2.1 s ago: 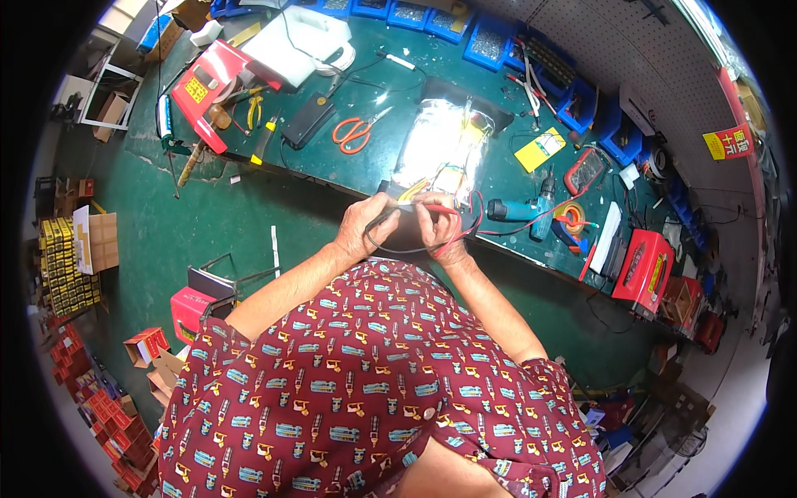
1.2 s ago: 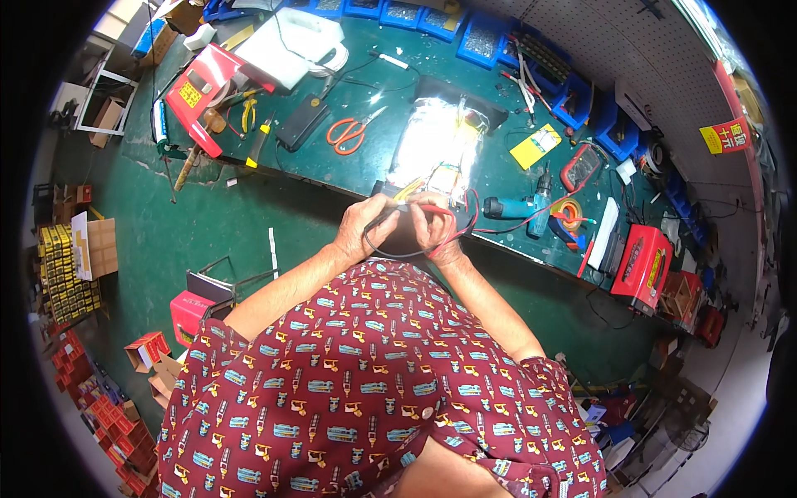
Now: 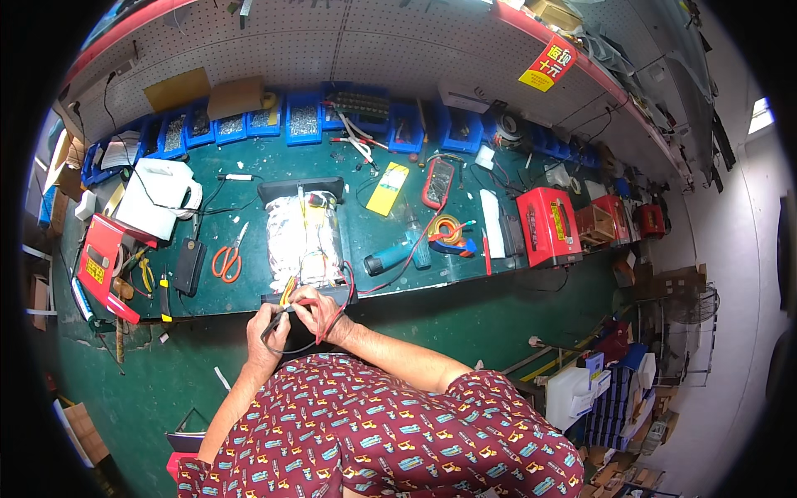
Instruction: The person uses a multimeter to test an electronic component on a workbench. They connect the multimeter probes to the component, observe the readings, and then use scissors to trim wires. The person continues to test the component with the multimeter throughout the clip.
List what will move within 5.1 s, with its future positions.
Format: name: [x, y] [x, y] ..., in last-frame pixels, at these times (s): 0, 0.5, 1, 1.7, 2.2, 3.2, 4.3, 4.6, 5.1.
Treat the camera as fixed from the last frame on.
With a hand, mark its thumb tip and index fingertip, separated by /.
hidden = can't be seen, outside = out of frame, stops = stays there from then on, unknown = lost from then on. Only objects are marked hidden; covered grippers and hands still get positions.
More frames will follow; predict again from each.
red test probe: [303, 303] [305, 302] [306, 301] [308, 298] [312, 298] [313, 298] [315, 293] stops
right hand: [295, 312]/[292, 303] [296, 310]/[295, 302] [295, 310]/[295, 302] [296, 305]/[296, 300] [300, 304]/[299, 297] [301, 304]/[299, 298] [302, 299]/[301, 292] [302, 300]/[301, 294] [310, 295]/[309, 288]

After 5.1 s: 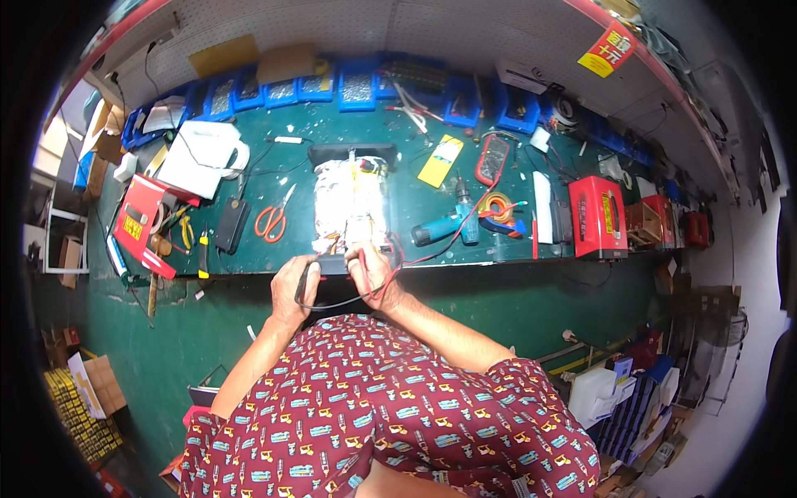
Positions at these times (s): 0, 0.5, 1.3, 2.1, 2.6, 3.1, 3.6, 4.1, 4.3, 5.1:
red digital multimeter: [492, 159] [492, 159] [495, 153] [502, 156] [440, 182] [418, 183] stops
red test probe: [362, 260] [413, 248] hidden [467, 211] [465, 202] [463, 194] [370, 273] [319, 212] [325, 212] [323, 258]
black test probe: [303, 281] [384, 277] hidden hidden hidden [454, 190] [387, 265] [398, 276] [415, 236] [354, 260]
left hand: [317, 269]/[313, 265] [385, 291]/[373, 278] [291, 324]/[288, 326] [306, 304]/[303, 305] [333, 290]/[330, 291] [303, 281]/[302, 282] [364, 277]/[369, 270] [323, 216]/[322, 210] [337, 223]/[339, 225] [323, 268]/[324, 257]
right hand: [352, 261]/[351, 254] [396, 246]/[393, 258] [471, 170]/[488, 173] [503, 179]/[499, 190] [424, 205]/[439, 211] [445, 196]/[439, 205] [379, 247]/[361, 248] [428, 246]/[399, 267] [421, 231]/[405, 229] [342, 268]/[342, 262]

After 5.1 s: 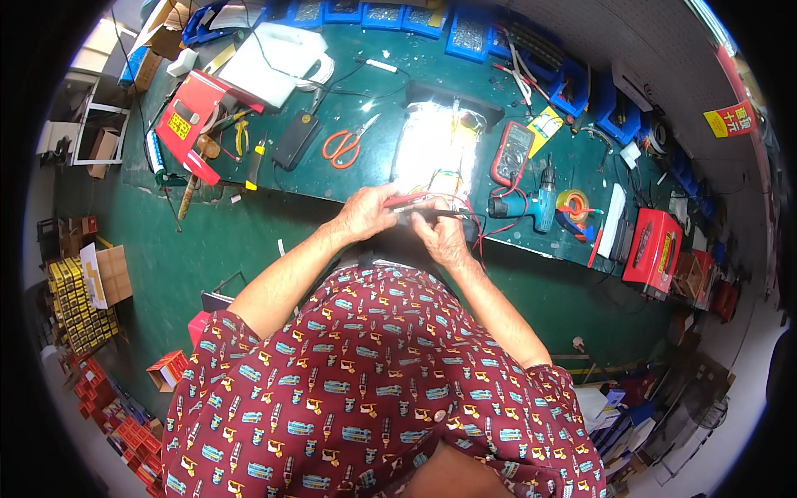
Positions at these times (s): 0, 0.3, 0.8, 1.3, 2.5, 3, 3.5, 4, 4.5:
red digital multimeter: [512, 153] [512, 153] [512, 153] [512, 153] [512, 153] [512, 153] [515, 147] [494, 131] [583, 135]
red test probe: [398, 200] [374, 192] [369, 207] [370, 212] [370, 218] [424, 202] [533, 331] [518, 387] [587, 362]
black test probe: [431, 213] [434, 215] [431, 212] [434, 214] [427, 216] [465, 238] [545, 341] [530, 395] [586, 367]
left hand: [396, 212]/[399, 200] [377, 192]/[373, 192] [382, 202]/[382, 214] [391, 208]/[393, 208] [389, 218]/[388, 211] [441, 220]/[430, 222] [535, 199]/[535, 164] [506, 155]/[492, 116] [615, 163]/[608, 150]
right hand: [416, 217]/[418, 211] [418, 217]/[414, 211] [416, 216]/[414, 207] [413, 217]/[417, 207] [401, 219]/[411, 207] [457, 232]/[448, 222] [554, 333]/[548, 322] [535, 387]/[533, 377] [588, 363]/[583, 355]

